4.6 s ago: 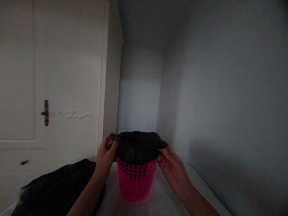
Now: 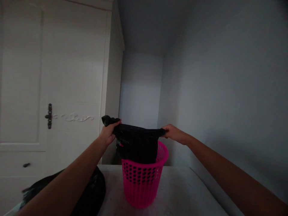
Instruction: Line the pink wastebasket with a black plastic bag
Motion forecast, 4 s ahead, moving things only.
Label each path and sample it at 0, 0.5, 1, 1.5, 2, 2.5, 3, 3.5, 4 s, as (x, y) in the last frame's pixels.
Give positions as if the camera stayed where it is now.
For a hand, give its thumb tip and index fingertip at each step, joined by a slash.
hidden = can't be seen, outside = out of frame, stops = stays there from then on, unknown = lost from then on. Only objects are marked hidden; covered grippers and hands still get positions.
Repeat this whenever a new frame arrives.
filled black trash bag: (138, 144) (140, 150) (143, 149) (142, 151) (141, 152) (142, 152) (142, 152) (141, 152) (135, 155)
left hand: (122, 123)/(119, 120) (137, 123)/(136, 124) (145, 134)/(141, 128) (142, 137)/(144, 136) unknown
right hand: (159, 137)/(160, 137) (146, 124)/(147, 129) (143, 128)/(144, 126) (141, 135)/(139, 127) (147, 131)/(148, 132) (145, 127)/(145, 131) (143, 144)/(140, 140) (142, 139)/(140, 131) (164, 143)/(166, 150)

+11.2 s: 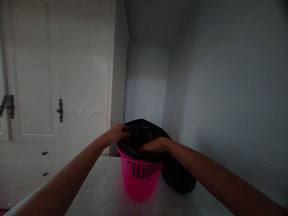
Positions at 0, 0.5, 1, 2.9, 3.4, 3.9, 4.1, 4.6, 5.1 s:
pink perforated wastebasket: (141, 172) (141, 172) (141, 172) (141, 172) (141, 172) (141, 172) (141, 172) (132, 182) (135, 182)
empty black plastic bag: (143, 140) (141, 141) (140, 143) (142, 151) (140, 152) (139, 154) stops
left hand: (130, 135)/(130, 135) (127, 133)/(126, 131) (123, 136)/(122, 135) (127, 143)/(127, 140) unknown

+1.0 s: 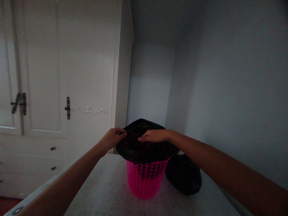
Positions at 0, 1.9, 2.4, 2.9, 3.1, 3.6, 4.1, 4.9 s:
pink perforated wastebasket: (145, 172) (145, 172) (145, 172) (145, 172) (145, 172) (139, 181) stops
empty black plastic bag: (145, 142) (146, 151) (144, 151) (144, 153) stops
left hand: (129, 135)/(128, 134) (132, 142)/(132, 139) unknown
right hand: (139, 145)/(143, 148) (165, 142)/(166, 138) (159, 139)/(155, 143) (173, 135)/(167, 135) (156, 156)/(151, 151) (154, 145)/(155, 146) (154, 140)/(156, 153) (154, 151)/(151, 150)

